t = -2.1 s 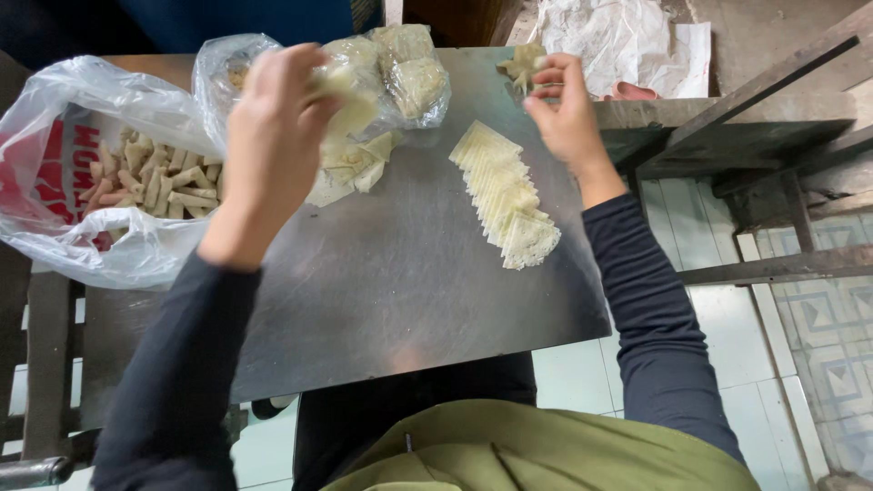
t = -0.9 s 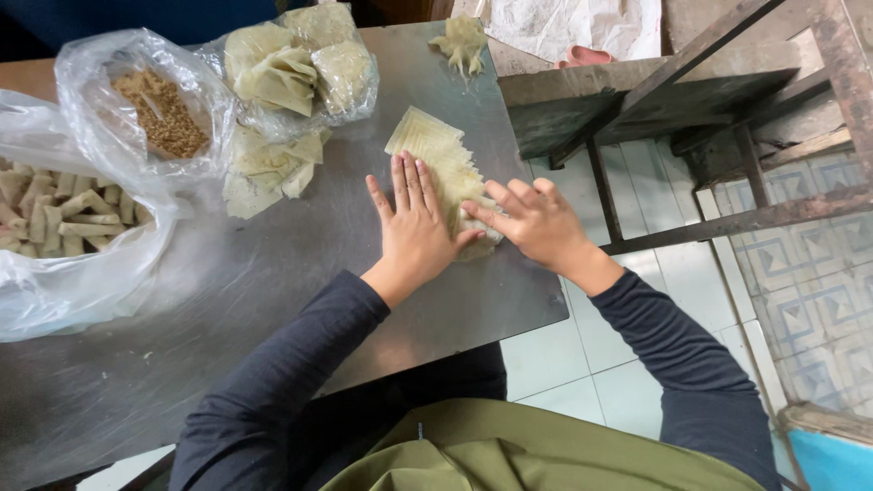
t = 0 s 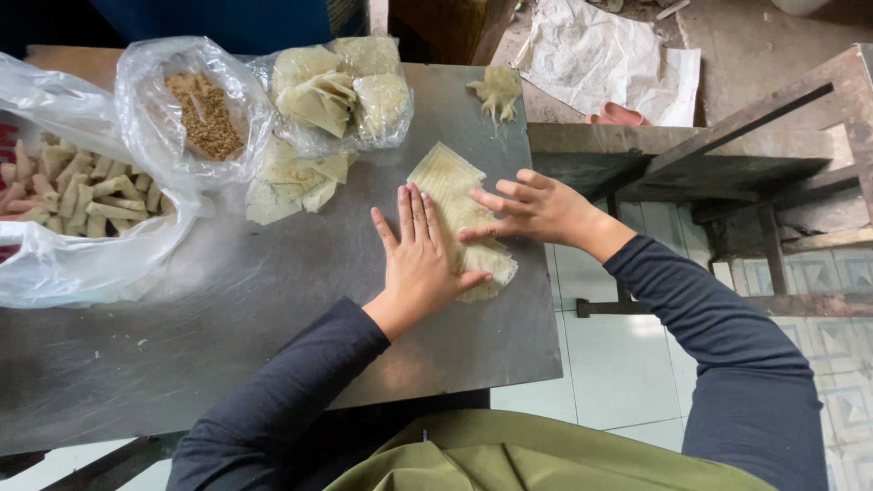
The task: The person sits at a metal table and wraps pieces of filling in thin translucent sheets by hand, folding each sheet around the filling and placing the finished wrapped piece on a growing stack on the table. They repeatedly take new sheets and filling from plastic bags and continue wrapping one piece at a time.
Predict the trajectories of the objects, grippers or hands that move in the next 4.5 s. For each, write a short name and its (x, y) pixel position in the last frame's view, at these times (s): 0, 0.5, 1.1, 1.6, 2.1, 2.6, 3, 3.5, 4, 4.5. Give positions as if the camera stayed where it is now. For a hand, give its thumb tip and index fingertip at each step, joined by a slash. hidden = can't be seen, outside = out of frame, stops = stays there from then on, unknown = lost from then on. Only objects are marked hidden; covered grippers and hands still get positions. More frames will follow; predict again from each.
left hand: (488, 276)/(423, 197) (490, 280)/(424, 200) (493, 280)/(426, 200) (488, 281)/(424, 201) (488, 283)/(422, 203) (489, 282)/(423, 201) (491, 279)/(425, 200) (491, 279)/(425, 198) (493, 276)/(426, 196) (461, 305)/(469, 277)
right hand: (504, 209)/(457, 238) (492, 140)/(449, 142) (501, 130)/(489, 125) (501, 201)/(451, 193) (494, 185)/(441, 207) (470, 134)/(433, 135) (479, 151)/(459, 136) (547, 156)/(524, 106) (554, 144)/(528, 109) (541, 272)/(496, 252)

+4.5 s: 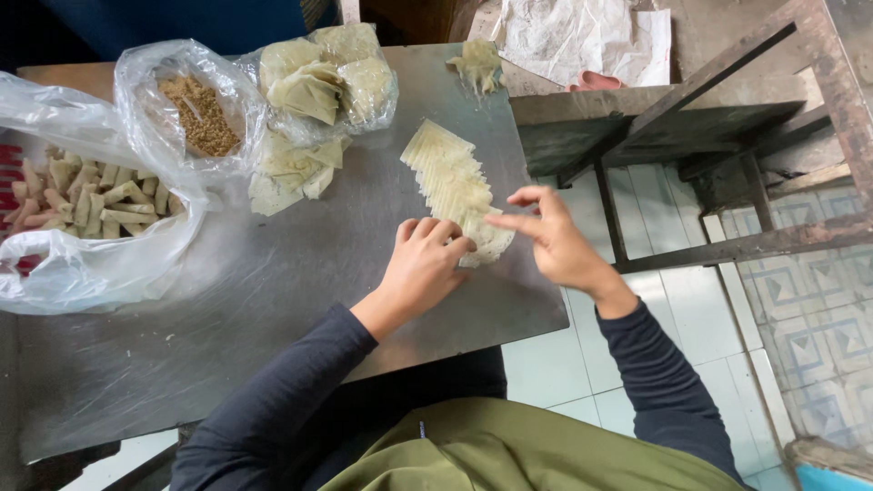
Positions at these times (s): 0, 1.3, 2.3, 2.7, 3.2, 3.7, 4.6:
thin translucent wrapper sheet: (486, 240) (483, 222) (355, 223) (350, 234) (351, 235) (354, 227) (353, 214)
small clear plastic spoon: (195, 109) (195, 109) (195, 109) (214, 105) (230, 77) (221, 82) (256, 79)
left hand: (464, 276)/(468, 248) (449, 224)/(446, 222) (345, 232)/(333, 219) (348, 225)/(336, 220) (346, 224)/(338, 216) (348, 221)/(339, 211) (348, 211)/(334, 205)
right hand: (537, 235)/(491, 220) (506, 207)/(516, 203) (377, 206)/(374, 187) (228, 127)/(217, 92) (247, 69)/(241, 66) (252, 72)/(240, 59) (293, 38)/(277, 50)

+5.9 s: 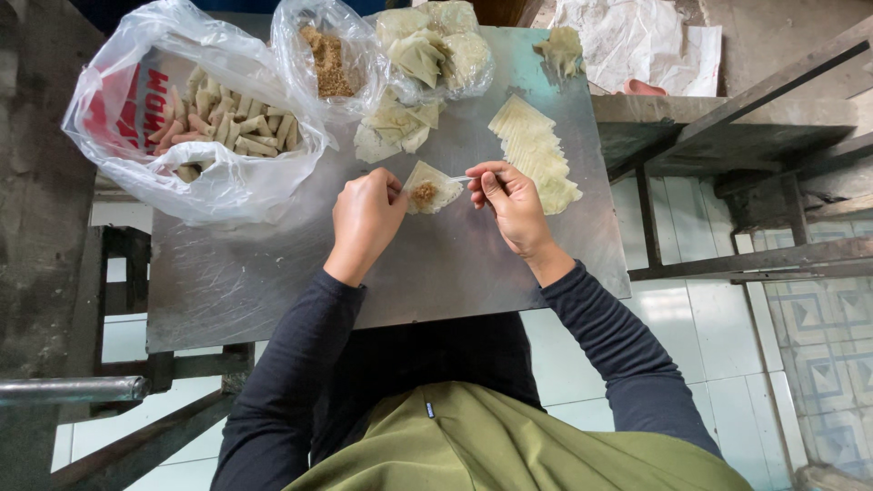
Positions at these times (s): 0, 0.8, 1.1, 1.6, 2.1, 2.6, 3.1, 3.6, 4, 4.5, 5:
small clear plastic spoon: (452, 181) (391, 58) (352, 54) stops
left hand: (404, 193)/(394, 190) (404, 210)/(392, 189) (397, 200)/(392, 194) (400, 202)/(391, 193) (410, 186)/(411, 181) (423, 218)/(422, 210) (426, 222)/(419, 207) (425, 204)/(417, 201) (426, 195)/(421, 187) (425, 197)/(420, 195) (426, 197)/(418, 199)
right hand: (486, 175)/(473, 174) (434, 62)/(423, 52) (438, 121)/(435, 101) (458, 191)/(463, 185) (444, 189)/(446, 177) (444, 200)/(437, 190) (440, 206)/(433, 195) (445, 203)/(436, 193) (440, 194)/(437, 184) (437, 194)/(439, 189) (440, 195)/(443, 189)

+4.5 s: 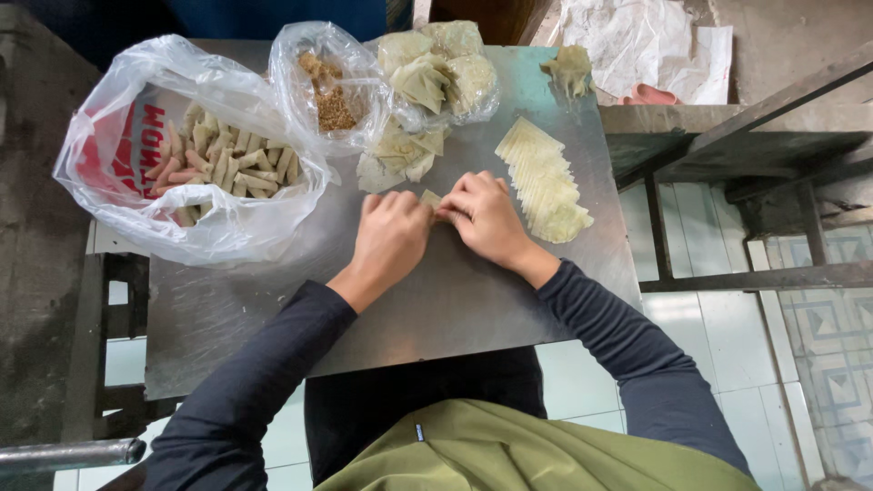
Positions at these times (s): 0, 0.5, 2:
thin translucent wrapper sheet: (432, 207) (432, 208) (394, 162)
left hand: (428, 220)/(423, 218) (430, 220)/(421, 222) (398, 167)/(395, 148)
right hand: (441, 217)/(443, 211) (444, 217)/(447, 211) (453, 200)/(478, 158)

